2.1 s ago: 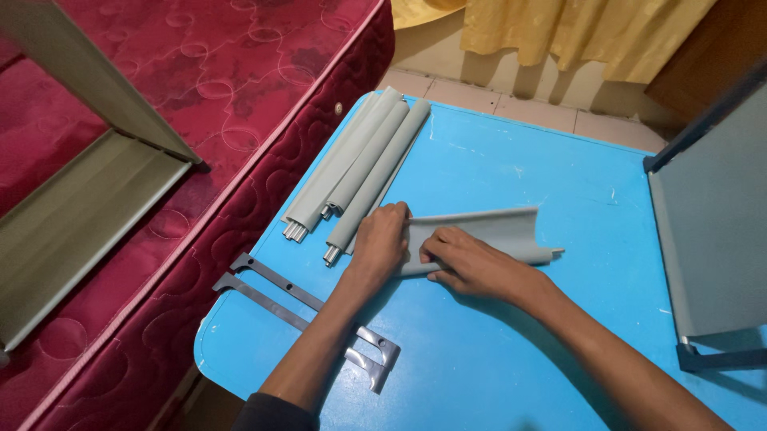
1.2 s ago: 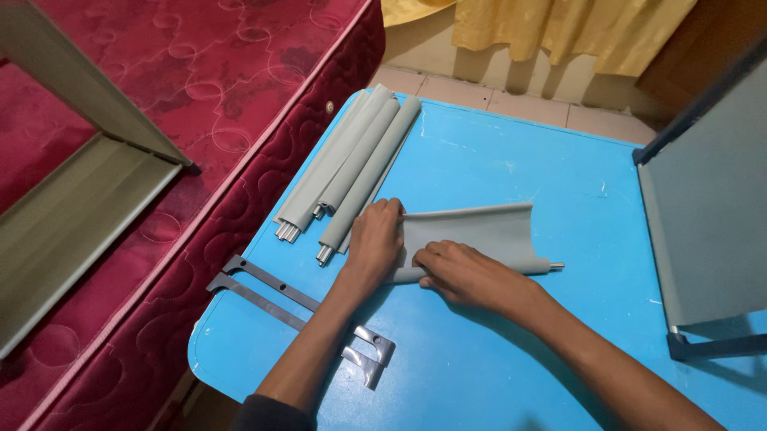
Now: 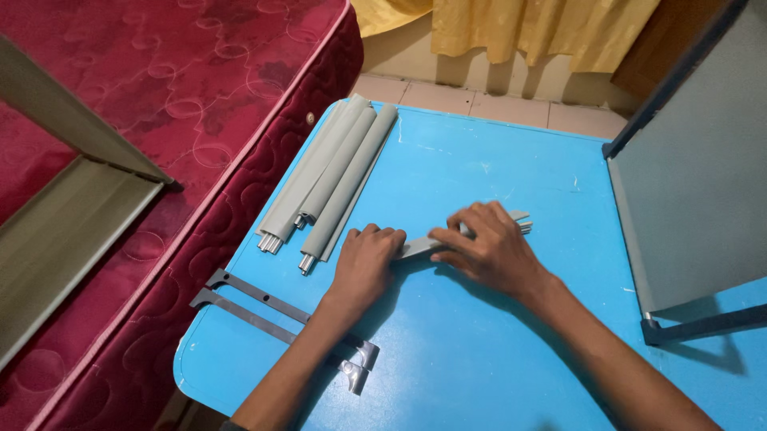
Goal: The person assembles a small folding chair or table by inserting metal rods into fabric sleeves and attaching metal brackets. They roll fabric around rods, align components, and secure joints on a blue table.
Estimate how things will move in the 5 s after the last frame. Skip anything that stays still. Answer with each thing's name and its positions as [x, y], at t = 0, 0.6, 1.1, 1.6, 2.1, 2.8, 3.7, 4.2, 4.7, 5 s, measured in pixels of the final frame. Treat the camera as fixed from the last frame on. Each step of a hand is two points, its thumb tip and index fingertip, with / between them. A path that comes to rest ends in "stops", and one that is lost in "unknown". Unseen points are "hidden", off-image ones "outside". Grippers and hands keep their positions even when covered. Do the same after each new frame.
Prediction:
short gray fabric roll with metal rods: [441, 241] [443, 252] [442, 247] [432, 236] [418, 230] [380, 200] [375, 201] [370, 202] stops
left hand: [390, 260]/[395, 251] [411, 273]/[396, 263] [398, 266]/[399, 246] [386, 256]/[398, 237] [396, 250]/[387, 246] [385, 242]/[372, 219] [379, 236]/[365, 217] [371, 238]/[358, 221] [355, 240]/[352, 223] [357, 238]/[352, 222]
right hand: [440, 261]/[439, 239] [441, 269]/[441, 260] [445, 253]/[434, 241] [443, 241]/[424, 231] [435, 229]/[421, 225] [389, 199]/[383, 190] [404, 201]/[380, 186] [381, 206]/[369, 189] [371, 197]/[365, 187] [372, 198]/[369, 184]

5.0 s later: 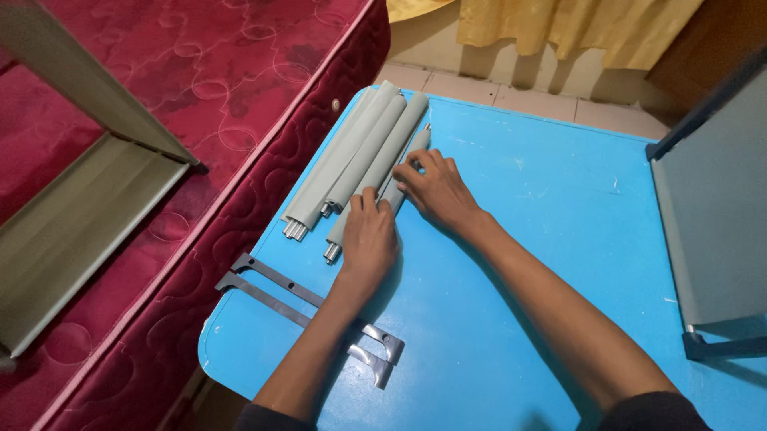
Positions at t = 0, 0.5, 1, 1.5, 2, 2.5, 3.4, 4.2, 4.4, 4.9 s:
short gray fabric roll with metal rods: [395, 192] [402, 188] [407, 190] [405, 191] [404, 197] [405, 191] [413, 197] [414, 186] [418, 184] [415, 199]
left hand: [384, 229]/[380, 212] [392, 219]/[385, 190] [413, 217]/[387, 196] [411, 208]/[380, 191] [387, 195]/[362, 183] [393, 210]/[393, 198] [404, 224]/[406, 219] [404, 227]/[401, 180] [406, 222]/[405, 175] [387, 206]/[368, 175]
right hand: [402, 189]/[400, 174] [411, 191]/[406, 175] [444, 171]/[438, 159] [422, 190]/[426, 178] [422, 193]/[426, 181] [416, 206]/[415, 190] [426, 190]/[430, 177] [417, 191]/[426, 177] [417, 180]/[429, 170] [418, 188]/[439, 163]

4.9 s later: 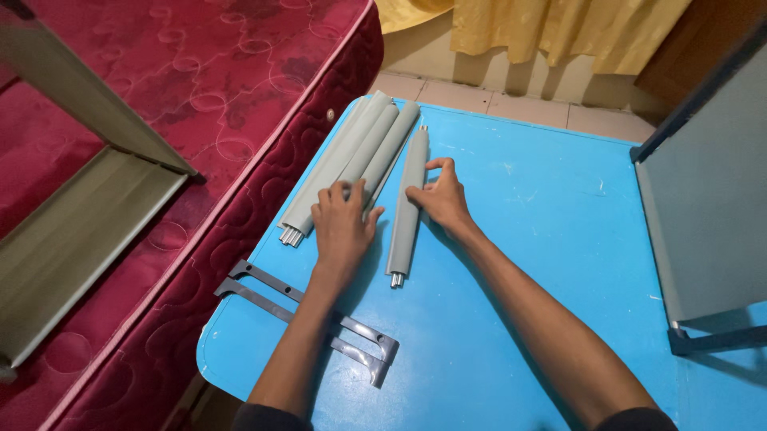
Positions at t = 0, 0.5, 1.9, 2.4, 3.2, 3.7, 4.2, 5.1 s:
short gray fabric roll with metal rods: [409, 204] [411, 202] [391, 197] [393, 198] [389, 189] [387, 186] [433, 211] [433, 211]
long gray fabric roll with metal rods: [373, 177] [375, 180] [375, 168] [377, 173] [373, 173] [391, 188] stops
rack frame with gray fabric shelves: [707, 210] [707, 210] [707, 210] [707, 210] [707, 210] [707, 210] [707, 210] outside
left hand: [381, 210]/[362, 180] [364, 219]/[357, 208] [369, 212]/[357, 182] [376, 213]/[368, 186] [383, 210]/[373, 188] [395, 215]/[381, 190] [510, 272]/[493, 226] [755, 360]/[738, 337]
right hand: [411, 193]/[431, 168] [415, 188]/[432, 166] [391, 185]/[411, 165] [395, 184]/[412, 170] [396, 181]/[407, 169] [417, 204]/[421, 194] [530, 270]/[528, 255] outside

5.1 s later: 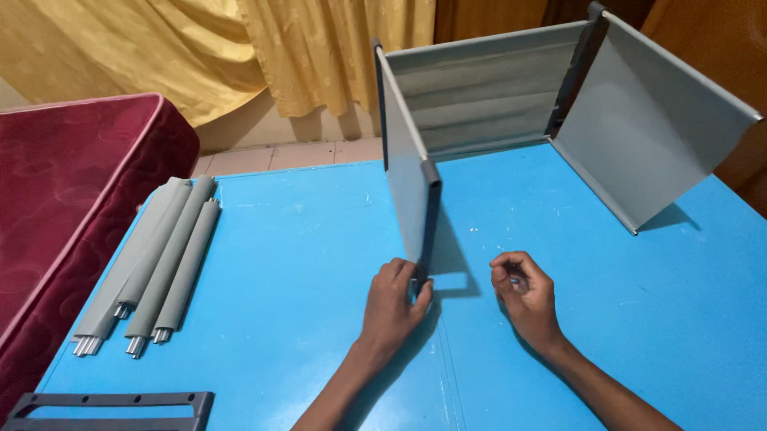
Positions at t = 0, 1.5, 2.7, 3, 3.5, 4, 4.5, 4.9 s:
rack frame with gray fabric shelves: [491, 120] [455, 122] [475, 140] [488, 134] [481, 141] [505, 144] [494, 144] [484, 141]
gray fabric sleeve panel: [641, 129] [613, 144] [615, 213] [634, 223] [679, 240] [704, 252] [694, 260] [685, 260]
left hand: [430, 283]/[419, 273] [382, 295]/[364, 276] [611, 297]/[615, 267] [590, 301]/[599, 281] [703, 339]/[610, 285] [727, 200]/[654, 212] [700, 227]/[671, 173] [708, 240]/[676, 177]
right hand: [494, 270]/[493, 268] [587, 219]/[606, 217] [594, 338]/[581, 314] [636, 251]/[648, 244] [680, 143]/[665, 115] [691, 130]/[687, 97] [688, 128]/[686, 89] [675, 130]/[678, 84]

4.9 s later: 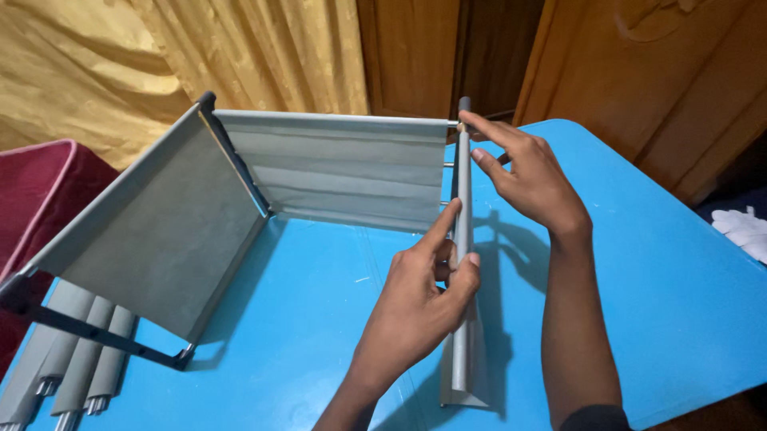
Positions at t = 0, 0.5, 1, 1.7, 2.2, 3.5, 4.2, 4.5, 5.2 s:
rack frame with gray fabric shelves: [324, 177] [332, 174] [379, 157] [386, 154] [399, 151] [396, 160] [398, 164] [397, 165] [391, 161]
gray fabric sleeve panel: [465, 281] [472, 286] [495, 304] [488, 323] [491, 330] [475, 380] [486, 402] [486, 405] [493, 382]
left hand: [476, 261]/[459, 201] [486, 271]/[468, 204] [507, 301]/[498, 230] [499, 313]/[496, 239] [497, 328]/[504, 260] [483, 341]/[465, 323] [446, 412]/[453, 349] outside/[452, 379] [472, 311]/[462, 309]
right hand: [470, 152]/[464, 110] [486, 136]/[475, 103] [530, 115]/[528, 88] [528, 145]/[513, 130] [540, 134]/[527, 120] [530, 160]/[515, 148] [536, 156]/[522, 144] [538, 157]/[524, 144] [535, 167]/[515, 141]

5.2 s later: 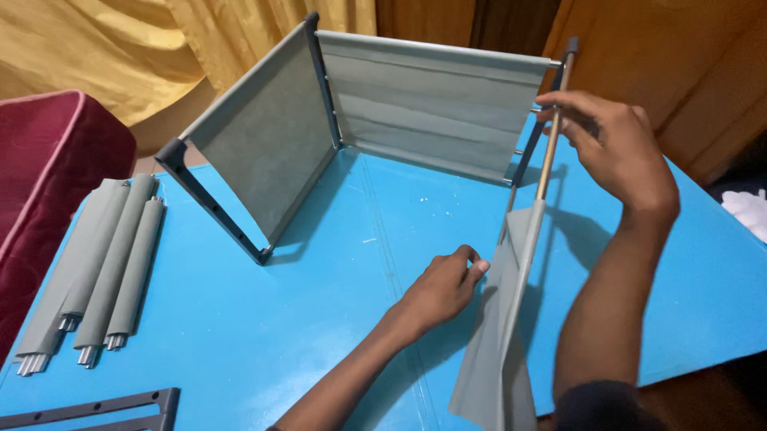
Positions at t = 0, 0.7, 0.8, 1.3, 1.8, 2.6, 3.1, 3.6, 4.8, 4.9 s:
rack frame with gray fabric shelves: [417, 114] [454, 122] [471, 120] [511, 116] [514, 123] [505, 130] [524, 129] [527, 135] [525, 144] [526, 148]
gray fabric sleeve panel: [501, 329] [491, 340] [473, 341] [395, 304] [360, 321] [380, 285] [371, 292] [342, 298] [293, 277] [292, 275]
left hand: [485, 263]/[474, 265] [465, 346]/[485, 301] [441, 329]/[464, 296] [375, 251]/[403, 226] [327, 278]/[356, 243] [378, 239]/[377, 202] [473, 331]/[477, 286] [435, 320]/[444, 300] [412, 314]/[407, 287] [413, 309]/[411, 291]
right hand: [558, 122]/[541, 96] [594, 162]/[583, 134] [601, 165]/[596, 138] [524, 204]/[517, 178] [536, 183]/[542, 166] [497, 260]/[506, 255] [481, 293]/[475, 280] [481, 295]/[481, 286] [453, 296]/[464, 290] [447, 301]/[456, 290]

